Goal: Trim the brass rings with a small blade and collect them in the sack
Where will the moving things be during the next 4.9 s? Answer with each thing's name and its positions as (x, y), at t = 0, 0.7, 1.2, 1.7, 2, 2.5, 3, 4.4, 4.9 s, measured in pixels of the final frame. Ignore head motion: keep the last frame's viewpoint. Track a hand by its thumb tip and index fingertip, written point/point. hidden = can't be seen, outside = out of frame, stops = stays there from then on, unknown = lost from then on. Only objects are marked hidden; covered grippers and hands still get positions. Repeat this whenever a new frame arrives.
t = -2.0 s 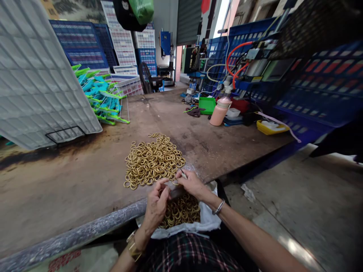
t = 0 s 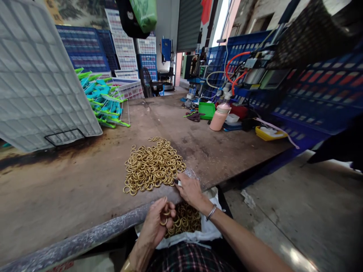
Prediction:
small blade: (178, 182) (180, 179) (182, 179) (180, 187) (183, 183) (179, 185) (178, 190) (175, 181) (179, 177)
bunch of brass rings: (164, 218) (163, 215) (167, 209) hidden hidden hidden hidden (167, 214) hidden
left hand: (168, 196)/(167, 208) (167, 196)/(165, 202) (172, 191)/(170, 198) (174, 186)/(173, 188) (172, 187)/(172, 191) (172, 190)/(172, 197) (171, 191)/(170, 198) (170, 194)/(173, 201) unknown
right hand: (179, 183)/(178, 179) (183, 181)/(181, 179) (182, 179)/(183, 176) (179, 188)/(176, 187) (175, 182)/(174, 188) (172, 187)/(173, 191) (176, 190)/(173, 193) (177, 183)/(173, 180) (180, 180)/(175, 177)

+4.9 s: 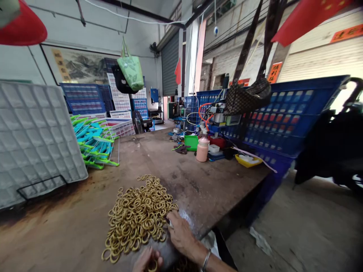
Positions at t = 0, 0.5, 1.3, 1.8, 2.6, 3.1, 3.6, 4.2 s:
small blade: (170, 224) (169, 233) (169, 243) (167, 257) (164, 260) (163, 234) (161, 224) (164, 235)
brass ring: hidden (161, 251) (161, 255) (160, 256) (158, 261) hidden hidden hidden
right hand: (171, 227)/(166, 224) (162, 245)/(161, 242) (161, 246)/(164, 257) (167, 260)/(162, 263) (168, 266)/(161, 264) (164, 237)/(161, 233) (161, 226)/(161, 225) (157, 233)/(157, 238)

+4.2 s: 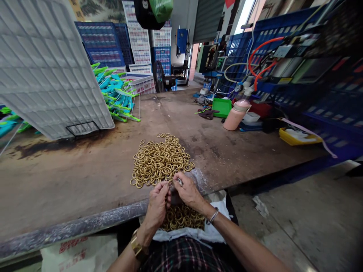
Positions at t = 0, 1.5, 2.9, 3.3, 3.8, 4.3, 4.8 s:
small blade: (180, 182) (175, 191) (171, 179) (172, 179) (172, 179) (168, 187) (169, 187)
brass ring: (171, 182) (172, 190) hidden hidden hidden hidden hidden
brass ring: hidden hidden (165, 179) (164, 183) (163, 182) (163, 185) (164, 187)
left hand: (170, 183)/(170, 187) (171, 190)/(170, 198) (162, 180)/(163, 182) (164, 183)/(165, 187) (164, 185)/(164, 190) (163, 185)/(163, 192) (165, 187)/(164, 193)
right hand: (174, 179)/(173, 182) (178, 193)/(174, 191) (169, 179)/(166, 178) (166, 178)/(166, 182) (166, 177)/(165, 182) (171, 188)/(167, 187) (171, 189)/(168, 188)

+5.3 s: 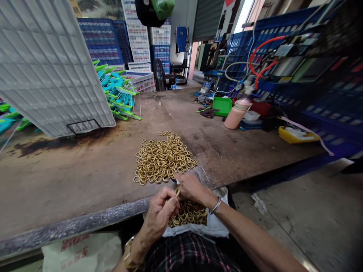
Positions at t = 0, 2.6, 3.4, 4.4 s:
small blade: (176, 181) hidden (192, 172) (185, 177)

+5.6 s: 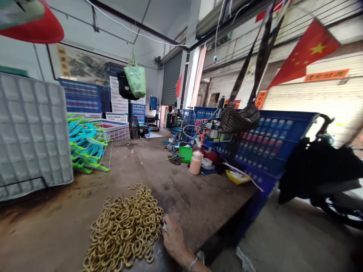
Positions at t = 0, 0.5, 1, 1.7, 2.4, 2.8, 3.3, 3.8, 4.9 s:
small blade: (164, 226) (164, 233) (165, 231) (165, 231) (161, 263) (157, 271) outside outside outside
brass ring: hidden hidden hidden (160, 235) outside outside outside outside outside
right hand: (167, 233)/(161, 225) (168, 242)/(161, 232) (162, 233)/(161, 226) (164, 235)/(160, 227) outside outside outside outside outside

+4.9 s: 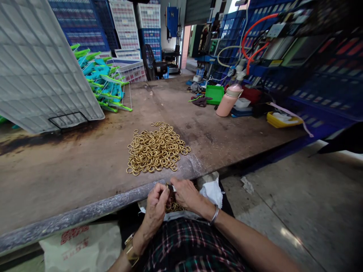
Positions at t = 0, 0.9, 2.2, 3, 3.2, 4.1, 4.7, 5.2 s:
small blade: (172, 187) (187, 151) (178, 170) (176, 177) (172, 180) (180, 168) (186, 153) (175, 174)
brass ring: hidden (183, 154) (169, 177) (169, 176) (168, 178) (172, 185) hidden hidden
left hand: (170, 189)/(169, 198) (166, 181)/(165, 184) (168, 178)/(170, 181) (166, 178)/(167, 184) (166, 178)/(167, 186) (172, 184)/(173, 194) (165, 178)/(164, 181) (164, 173)/(165, 176)
right hand: (176, 190)/(172, 185) (187, 153)/(186, 151) (170, 172)/(173, 178) (173, 177)/(170, 181) (176, 183)/(170, 183) (184, 171)/(179, 168) (188, 154)/(187, 152) (169, 173)/(169, 174)

